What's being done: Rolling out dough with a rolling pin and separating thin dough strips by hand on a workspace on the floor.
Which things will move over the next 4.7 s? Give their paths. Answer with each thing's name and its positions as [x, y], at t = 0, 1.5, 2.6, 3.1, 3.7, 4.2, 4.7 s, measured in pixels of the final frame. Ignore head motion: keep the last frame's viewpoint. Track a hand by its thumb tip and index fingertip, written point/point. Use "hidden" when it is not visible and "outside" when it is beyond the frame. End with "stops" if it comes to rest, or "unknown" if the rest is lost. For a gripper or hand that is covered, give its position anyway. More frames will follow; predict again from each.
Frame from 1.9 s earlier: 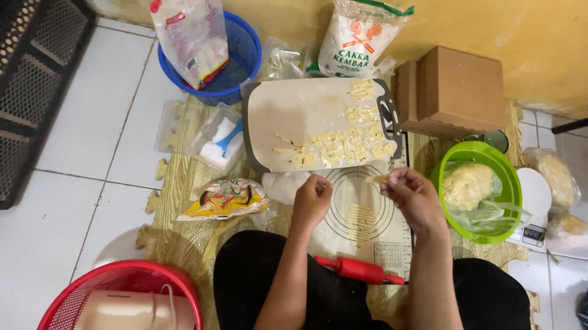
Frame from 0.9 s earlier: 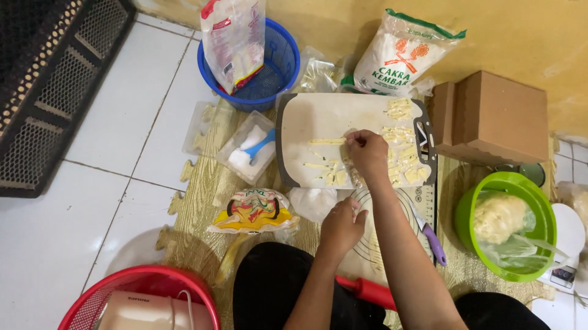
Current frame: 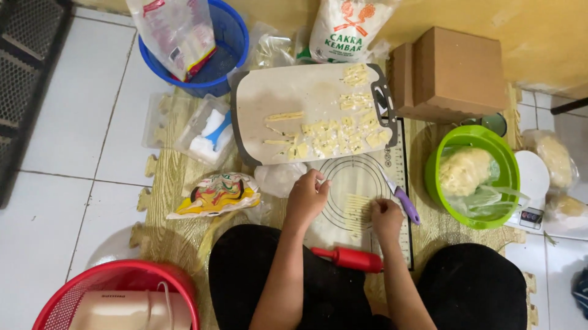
thin dough strip: [360, 199] [363, 200] [312, 109] [320, 113] stops
right hand: [374, 205]/[377, 205] [373, 200]/[372, 201] [328, 102]/[329, 104] [340, 116]/[343, 113] [374, 210]/[378, 209] [369, 209]/[372, 209] [368, 208]/[372, 208]

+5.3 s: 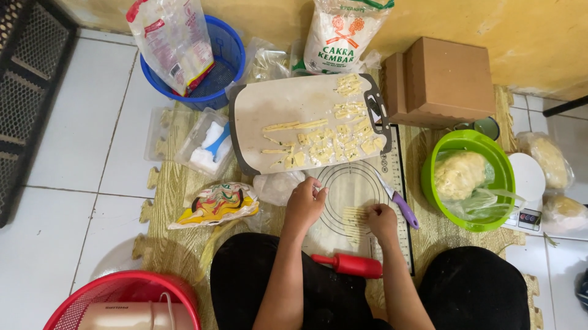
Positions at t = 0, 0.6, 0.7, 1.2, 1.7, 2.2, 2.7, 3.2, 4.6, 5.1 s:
thin dough strip: [358, 210] [367, 171] [364, 148] [296, 110] [303, 112] stops
thin dough strip: hidden hidden hidden hidden hidden [356, 216] [356, 216] [356, 216] [343, 142] [267, 129]
right hand: [367, 211]/[368, 210] [384, 168]/[382, 169] [377, 149]/[376, 150] [312, 105]/[314, 107] [332, 121]/[337, 115] [380, 223]/[382, 216] [367, 219]/[370, 219] [366, 217]/[370, 219] [352, 142]/[353, 140] [282, 125]/[285, 125]

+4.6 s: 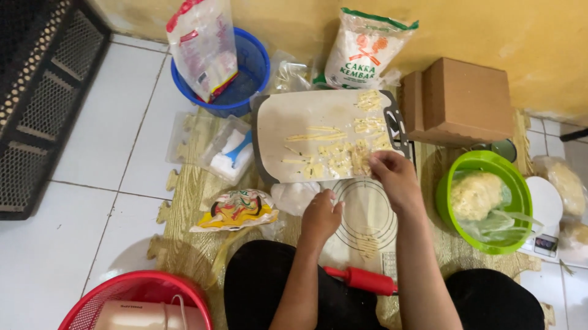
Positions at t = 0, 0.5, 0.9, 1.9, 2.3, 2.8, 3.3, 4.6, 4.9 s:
thin dough strip: [362, 160] [286, 143] [292, 146] stops
thin dough strip: hidden hidden hidden [375, 232] [374, 177] [316, 134] [326, 132] stops
right hand: [370, 160]/[370, 158] [300, 140]/[303, 139] [321, 148]/[324, 145] [381, 232]/[383, 231] [382, 182]/[388, 183] [333, 142]/[332, 138] [385, 216]/[386, 213] [375, 241]/[378, 239] [374, 242]/[378, 241]

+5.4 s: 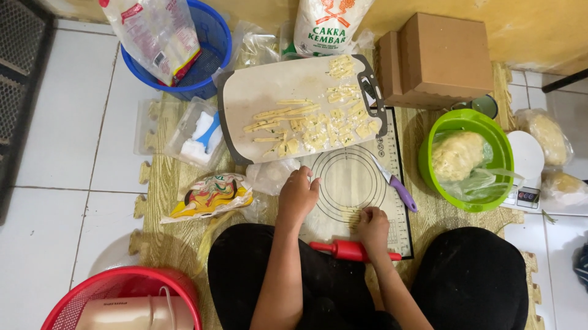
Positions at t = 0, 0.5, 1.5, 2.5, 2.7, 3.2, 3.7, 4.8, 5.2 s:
thin dough strip: [352, 215] [359, 207] [343, 175] [339, 171] [338, 171] [338, 172] [337, 173] [341, 171] [346, 176]
left hand: [318, 181]/[311, 177] [318, 180]/[311, 177] [344, 182]/[347, 169] [336, 177]/[337, 174] [336, 178]/[337, 176] [332, 173]/[333, 171] [324, 165]/[323, 158] [344, 183]/[340, 168] [342, 186]/[342, 181]
right hand: [361, 214]/[365, 213] [365, 207]/[363, 206] [349, 180]/[346, 181] [339, 172]/[339, 172] [340, 175]/[338, 173] [348, 173]/[348, 173] [356, 172]/[355, 162] [345, 178]/[345, 168] [352, 177]/[349, 170]

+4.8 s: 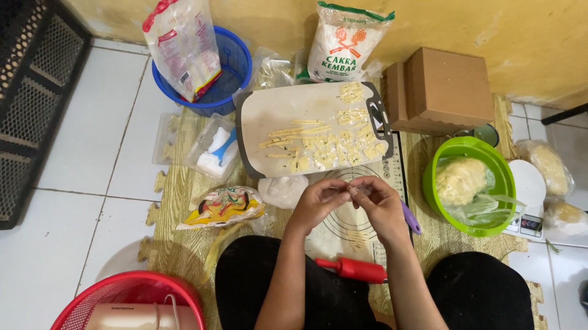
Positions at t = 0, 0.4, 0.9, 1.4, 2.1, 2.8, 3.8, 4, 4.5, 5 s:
thin dough strip: [349, 186] [353, 192] [354, 201] [354, 190] [305, 110] [320, 108] stops
left hand: [352, 198]/[348, 184] [349, 201]/[350, 196] [348, 197]/[349, 195] [346, 196]/[346, 189] [338, 191]/[338, 189] [335, 194]/[333, 191] stops
right hand: [353, 193]/[353, 184] [359, 193]/[356, 186] [362, 187]/[347, 185] [364, 185]/[361, 179] [316, 107]/[316, 103] [386, 172]/[388, 168] [370, 238]/[372, 234] [367, 234]/[371, 232] [372, 236]/[373, 234] [367, 235]/[370, 233]

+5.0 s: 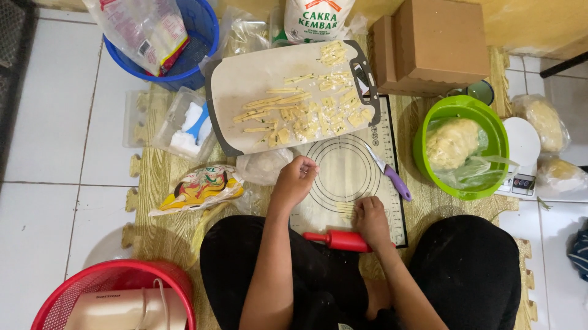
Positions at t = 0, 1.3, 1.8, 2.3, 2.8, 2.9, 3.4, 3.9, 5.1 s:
thin dough strip: [348, 206] [244, 128] [246, 130] [255, 125] [255, 125] [255, 125] [255, 125] [255, 125] hidden
thin dough strip: hidden hidden hidden hidden [345, 208] [345, 208] [345, 208] [346, 208] [242, 115]
left hand: [318, 170]/[316, 169] [314, 177]/[310, 172] [312, 180]/[307, 176] [314, 178]/[305, 172] [312, 180]/[303, 174] [312, 180]/[304, 175] [311, 180]/[303, 174] [311, 180]/[303, 173] [304, 176]/[302, 170]
right hand: [356, 209]/[359, 207] [251, 130]/[250, 120] [262, 131]/[255, 129] [359, 191]/[359, 186] [357, 212]/[359, 207] [356, 211]/[359, 208] [355, 212]/[358, 210] [353, 211]/[356, 204] [253, 117]/[252, 113]

